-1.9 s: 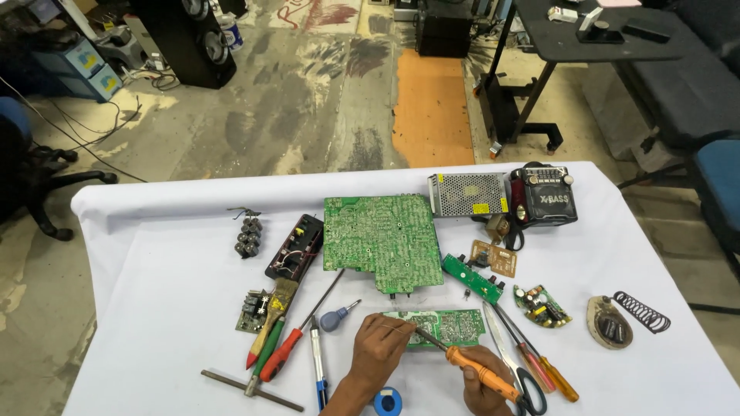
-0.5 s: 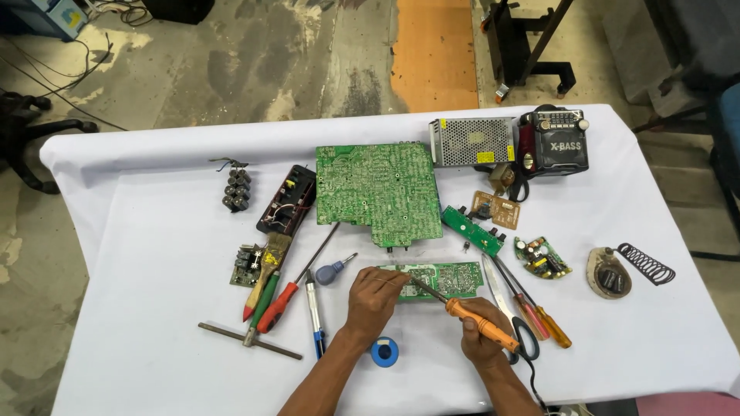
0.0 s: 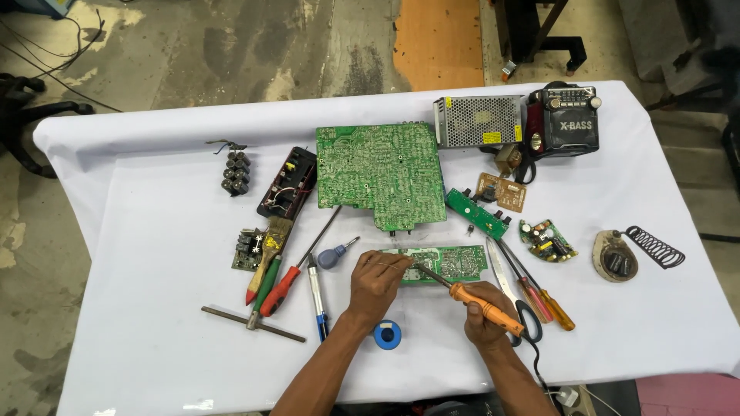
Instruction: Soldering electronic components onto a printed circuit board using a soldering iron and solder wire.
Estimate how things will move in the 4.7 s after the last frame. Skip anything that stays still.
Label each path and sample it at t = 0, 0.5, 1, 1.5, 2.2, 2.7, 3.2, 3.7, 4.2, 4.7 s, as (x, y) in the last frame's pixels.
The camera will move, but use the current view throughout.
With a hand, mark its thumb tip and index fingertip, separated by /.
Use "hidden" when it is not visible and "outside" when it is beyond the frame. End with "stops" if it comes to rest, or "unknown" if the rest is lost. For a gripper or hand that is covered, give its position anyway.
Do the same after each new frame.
orange-handled soldering iron: (469, 299) (470, 300) (469, 300) (472, 301) (472, 300) (473, 298) (468, 299) (471, 297) (440, 268) (433, 271)
right hand: (475, 304)/(470, 287) (476, 308)/(469, 290) (476, 307)/(469, 291) (477, 307)/(471, 290) (477, 305)/(472, 289) (479, 303)/(473, 288) (473, 304)/(466, 288) (477, 304)/(474, 286) (421, 274)/(422, 267) (419, 276)/(417, 277)

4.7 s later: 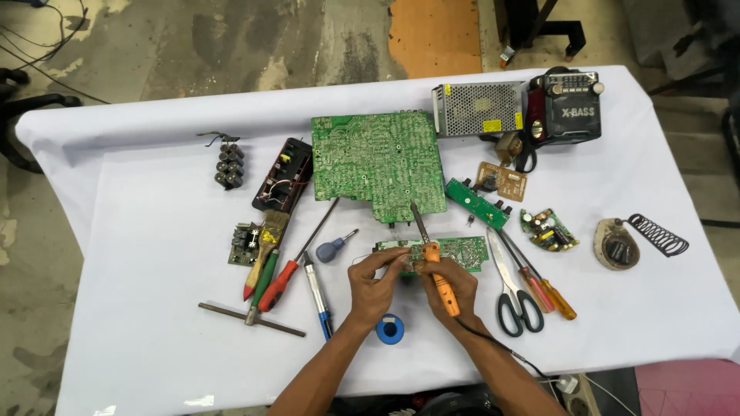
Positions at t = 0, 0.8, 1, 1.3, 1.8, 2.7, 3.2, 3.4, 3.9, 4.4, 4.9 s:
orange-handled soldering iron: (435, 263) (470, 296) (472, 298) (468, 297) (470, 295) (476, 297) stops
left hand: (406, 257)/(407, 253) (407, 263)/(409, 256) (407, 263)/(408, 257) (405, 263)/(405, 256) (409, 264)/(409, 258) (413, 265)/(415, 265) (414, 264)/(415, 264) (412, 264)/(414, 264) (411, 264)/(414, 262) (414, 269)/(415, 266) (414, 270)/(415, 266)
right hand: (421, 269)/(419, 270) (472, 307)/(470, 289) (477, 312)/(472, 293) (474, 308)/(469, 291) (476, 306)/(472, 290) (480, 302)/(474, 292) (484, 305)/(477, 294) stops

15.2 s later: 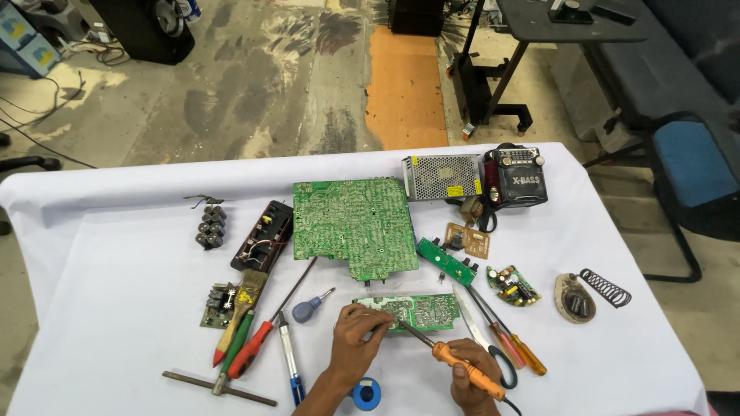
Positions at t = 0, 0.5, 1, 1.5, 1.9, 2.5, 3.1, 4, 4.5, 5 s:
orange-handled soldering iron: (452, 358) (455, 357) (453, 358) (453, 360) (453, 356) (456, 345) (463, 347) (451, 346) stops
right hand: (460, 361)/(454, 351) (463, 361)/(458, 352) (461, 358)/(456, 350) (462, 360)/(456, 351) (462, 362)/(457, 346) (447, 348)/(458, 339) (466, 358)/(465, 340) (445, 350)/(448, 338) stops

